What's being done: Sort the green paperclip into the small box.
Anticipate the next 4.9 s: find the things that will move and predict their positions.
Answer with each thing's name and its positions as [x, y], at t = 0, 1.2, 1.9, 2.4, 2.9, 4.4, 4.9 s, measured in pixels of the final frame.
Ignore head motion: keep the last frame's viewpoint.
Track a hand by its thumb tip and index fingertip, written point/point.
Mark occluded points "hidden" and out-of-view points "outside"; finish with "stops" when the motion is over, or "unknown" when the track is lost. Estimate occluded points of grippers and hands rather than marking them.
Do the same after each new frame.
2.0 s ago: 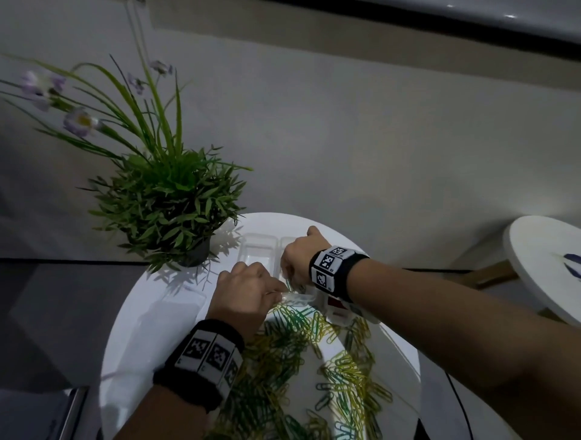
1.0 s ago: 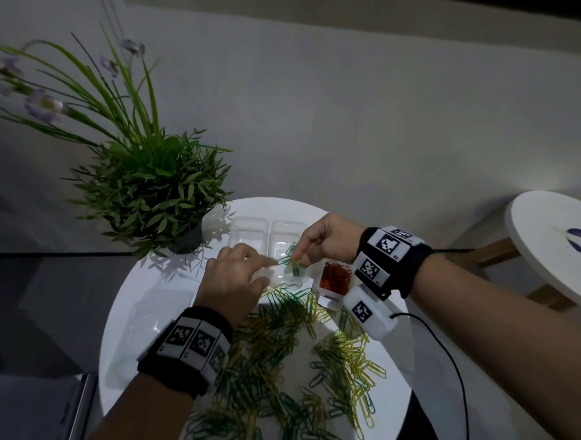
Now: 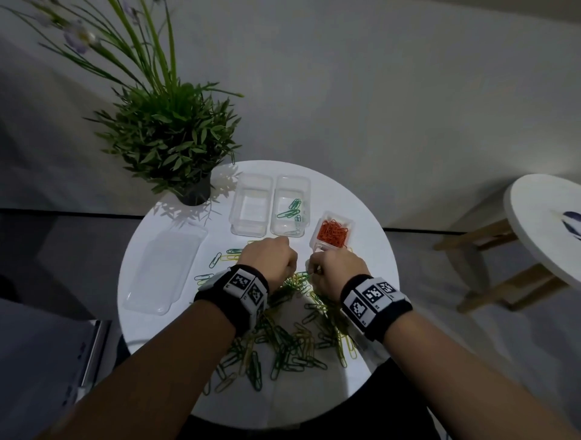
bunch of green paperclips: hidden hidden hidden hidden [259, 338] hidden [261, 316]
left hand: [291, 263]/[293, 268] [309, 272]/[303, 271] [291, 314]/[292, 322] [276, 344]/[269, 345] [260, 327]/[259, 338] [250, 355]/[242, 362] [261, 322]/[263, 327]
right hand: [313, 273]/[308, 271] [350, 275]/[347, 273] [354, 310]/[345, 306] [303, 368]/[318, 338] [325, 348]/[324, 345] [293, 320]/[295, 322] [316, 301]/[313, 300]

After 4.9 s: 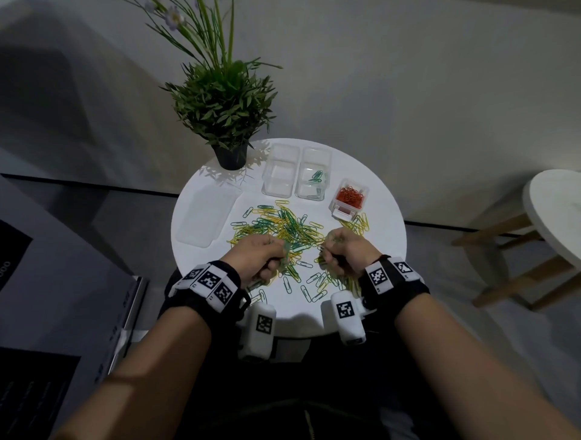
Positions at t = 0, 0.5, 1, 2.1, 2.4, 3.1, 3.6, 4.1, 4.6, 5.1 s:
bunch of green paperclips: [285, 247] [288, 265] hidden hidden hidden hidden hidden hidden hidden hidden
left hand: [284, 253]/[286, 254] [280, 255]/[291, 261] [288, 273]/[288, 274] [293, 256]/[305, 265] [309, 290]/[312, 285] [298, 247]/[299, 249] [305, 260]/[305, 258] [319, 248]/[315, 257] [325, 267]/[330, 264] [310, 244]/[305, 253]
right hand: [330, 247]/[328, 243] [320, 290]/[316, 267] [316, 269]/[308, 266] [348, 237]/[349, 238] [344, 244]/[334, 232] [323, 269]/[320, 273] [343, 250]/[347, 258] [358, 257]/[349, 240] [339, 279]/[349, 280] [346, 280]/[344, 287]

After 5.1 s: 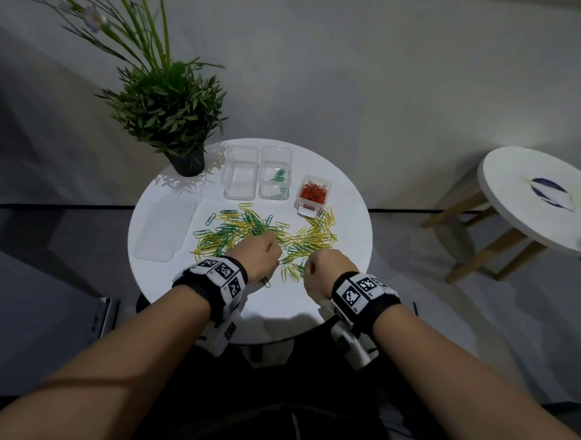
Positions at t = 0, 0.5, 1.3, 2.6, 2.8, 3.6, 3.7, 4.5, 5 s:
bunch of green paperclips: hidden hidden [338, 182] [367, 205] [368, 199] [309, 152] [300, 150] [285, 161] [276, 169]
bunch of green paperclips: hidden hidden [297, 176] [322, 189] [319, 185] [278, 169] [278, 169] hidden hidden
left hand: [275, 246]/[271, 255] [297, 205]/[290, 216] [301, 153]/[309, 156] [314, 187]/[314, 189] [318, 184]/[313, 189] [275, 160]/[274, 161] [269, 161]/[271, 158] [311, 182]/[308, 180] [312, 185]/[305, 184]
right hand: [316, 276]/[314, 284] [329, 221]/[339, 227] [340, 161]/[326, 167] [365, 189]/[357, 188] [366, 183]/[359, 182] [314, 134]/[300, 139] [304, 128]/[287, 137] [320, 183]/[318, 176] [317, 188]/[312, 185]

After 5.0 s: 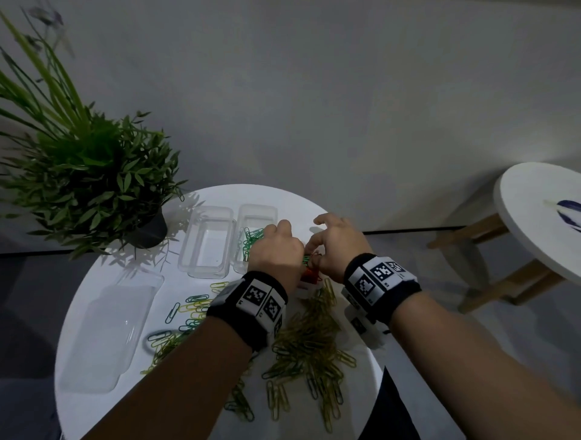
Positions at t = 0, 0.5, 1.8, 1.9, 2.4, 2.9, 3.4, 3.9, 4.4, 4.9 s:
few green paperclips: [307, 260] [301, 235] hidden hidden hidden hidden hidden hidden hidden hidden
left hand: [304, 256]/[296, 250] [300, 240]/[294, 246] [233, 224]/[242, 229] [234, 224]/[241, 227] [287, 243]/[291, 245] [297, 236]/[298, 246] [257, 221]/[261, 219] [298, 309]/[300, 305] [225, 302]/[233, 291] [245, 310]/[250, 301]
right hand: [311, 257]/[304, 252] [323, 250]/[321, 231] [302, 254]/[293, 249] [304, 254]/[295, 251] [326, 240]/[325, 237] [310, 255]/[306, 251] [309, 242]/[303, 241] [336, 303]/[319, 295] [326, 304]/[313, 295] [315, 317]/[313, 327]

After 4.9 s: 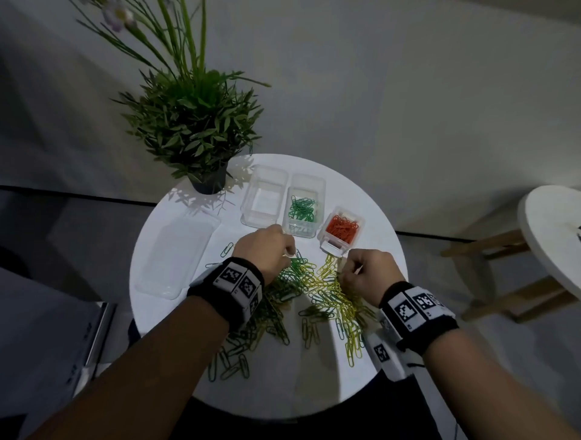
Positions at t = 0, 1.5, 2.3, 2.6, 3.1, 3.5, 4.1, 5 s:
small bunch of green paperclips: hidden hidden [247, 232] hidden hidden hidden hidden [263, 239]
left hand: [291, 257]/[294, 252] [273, 246]/[279, 248] [265, 236]/[265, 244] [269, 248]/[278, 237] [312, 246]/[315, 252] [307, 238]/[307, 244] [258, 231]/[276, 238] [280, 249]/[279, 250]
right hand: [349, 274]/[349, 279] [321, 262]/[317, 265] [318, 245]/[310, 248] [318, 265]/[301, 243] [311, 277]/[307, 259] [314, 278]/[308, 261] [304, 255]/[310, 250] [310, 258]/[305, 258]

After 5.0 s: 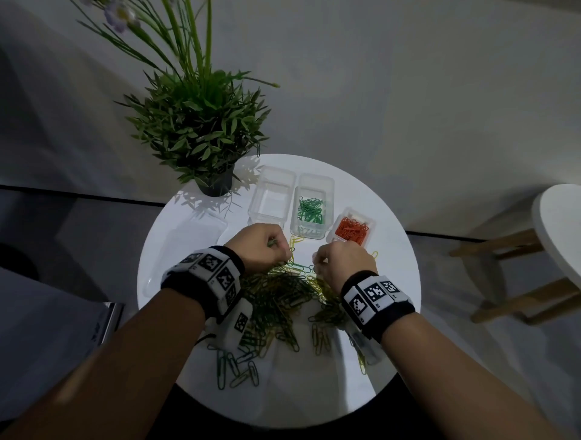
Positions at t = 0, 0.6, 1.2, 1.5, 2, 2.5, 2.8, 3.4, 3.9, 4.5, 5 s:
small bunch of green paperclips: [271, 242] [273, 245] [274, 248] [267, 243] [238, 242] hidden hidden hidden hidden hidden hidden
left hand: [289, 252]/[288, 254] [296, 264]/[302, 262] [290, 258]/[291, 262] [290, 247]/[275, 251] [256, 243]/[247, 250] [242, 236]/[249, 243] [254, 241]/[254, 241] [232, 240]/[226, 255] [224, 259]/[243, 262] [261, 287]/[248, 290] [256, 306]/[250, 306]
right hand: [319, 262]/[314, 261] [318, 272]/[317, 270] [322, 266]/[317, 254] [316, 262]/[316, 259] [311, 260]/[316, 259] [302, 245]/[291, 251] [282, 253]/[288, 246] [288, 263]/[287, 263] [313, 254]/[314, 269] [337, 275]/[341, 289] [299, 299]/[312, 314]

